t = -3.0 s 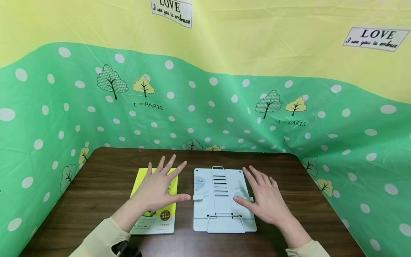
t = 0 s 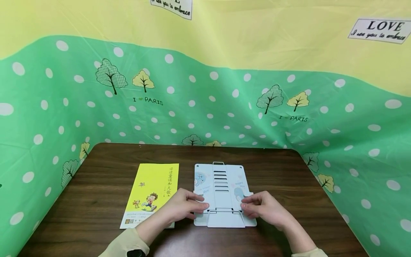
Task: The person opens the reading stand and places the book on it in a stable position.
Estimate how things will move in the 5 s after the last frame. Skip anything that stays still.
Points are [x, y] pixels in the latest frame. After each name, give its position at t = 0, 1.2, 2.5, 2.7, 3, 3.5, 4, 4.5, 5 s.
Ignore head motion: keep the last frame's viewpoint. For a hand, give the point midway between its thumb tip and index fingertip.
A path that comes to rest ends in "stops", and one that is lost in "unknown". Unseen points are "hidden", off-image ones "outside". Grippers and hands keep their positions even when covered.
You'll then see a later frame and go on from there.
left hand: [213, 205] [217, 215] [217, 217] stops
right hand: [248, 207] [246, 214] stops

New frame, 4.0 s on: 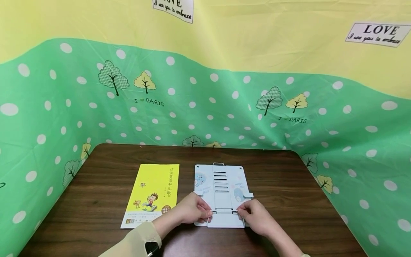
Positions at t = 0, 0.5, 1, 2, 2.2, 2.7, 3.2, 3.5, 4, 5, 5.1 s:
left hand: [218, 217] [218, 217] [218, 219] [218, 221] [218, 222] [219, 223] [219, 224] [219, 225] [220, 224] [196, 194] [194, 191]
right hand: [245, 214] [245, 215] [244, 216] [246, 220] [247, 221] [247, 222] [247, 224] [248, 224] [246, 223] [268, 205] [269, 201]

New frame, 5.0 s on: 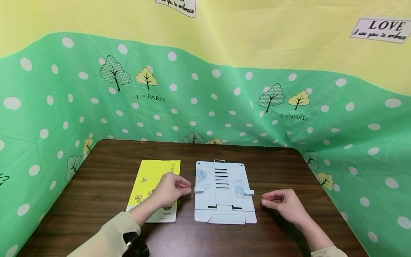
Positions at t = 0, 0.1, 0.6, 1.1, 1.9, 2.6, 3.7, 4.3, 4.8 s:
left hand: [197, 190] [195, 187] [196, 179] [200, 175] [203, 174] [203, 173] [204, 168] stops
right hand: [269, 201] [270, 198] [265, 186] [259, 179] [253, 178] [253, 178] [259, 173] [264, 170] [267, 170]

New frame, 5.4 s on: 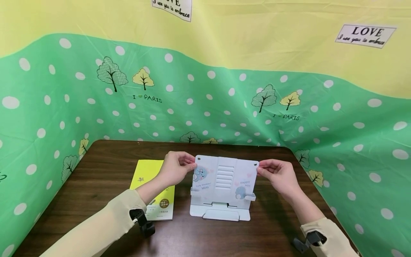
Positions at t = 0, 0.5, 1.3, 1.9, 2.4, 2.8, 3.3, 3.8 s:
left hand: [202, 165] [202, 161] [202, 157] [206, 155] [227, 158] stops
right hand: [265, 168] [265, 170] [267, 174] [266, 174] [267, 176] [262, 173] [261, 178] [262, 181]

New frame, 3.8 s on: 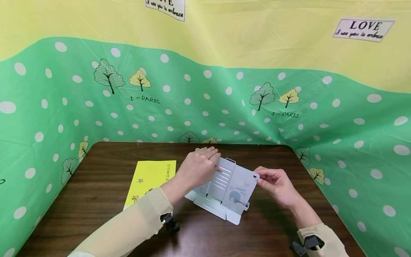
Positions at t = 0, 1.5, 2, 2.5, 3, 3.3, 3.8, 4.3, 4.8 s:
left hand: [227, 160] [225, 161] [224, 161] [223, 160] [224, 159] [225, 158] [226, 158] [227, 164] [232, 174]
right hand: [260, 180] [249, 190] [246, 193] [242, 194] [239, 194] [237, 194] stops

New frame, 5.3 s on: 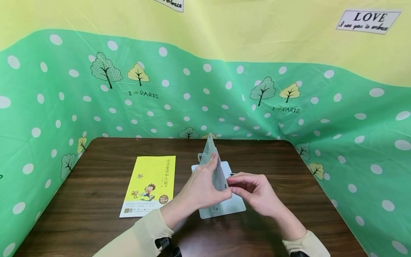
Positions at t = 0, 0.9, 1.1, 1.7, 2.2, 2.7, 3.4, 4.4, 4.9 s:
light blue folding metal reading stand: [218, 180] [210, 178] [209, 177] [207, 177] [206, 176] stops
left hand: [230, 171] [222, 166] [220, 165] [214, 161] [212, 158] [210, 157] [208, 155] [210, 154] [213, 157]
right hand: [236, 188] [237, 188] [237, 188] [239, 187] [245, 186] [249, 187] [254, 190] [257, 193] [254, 197]

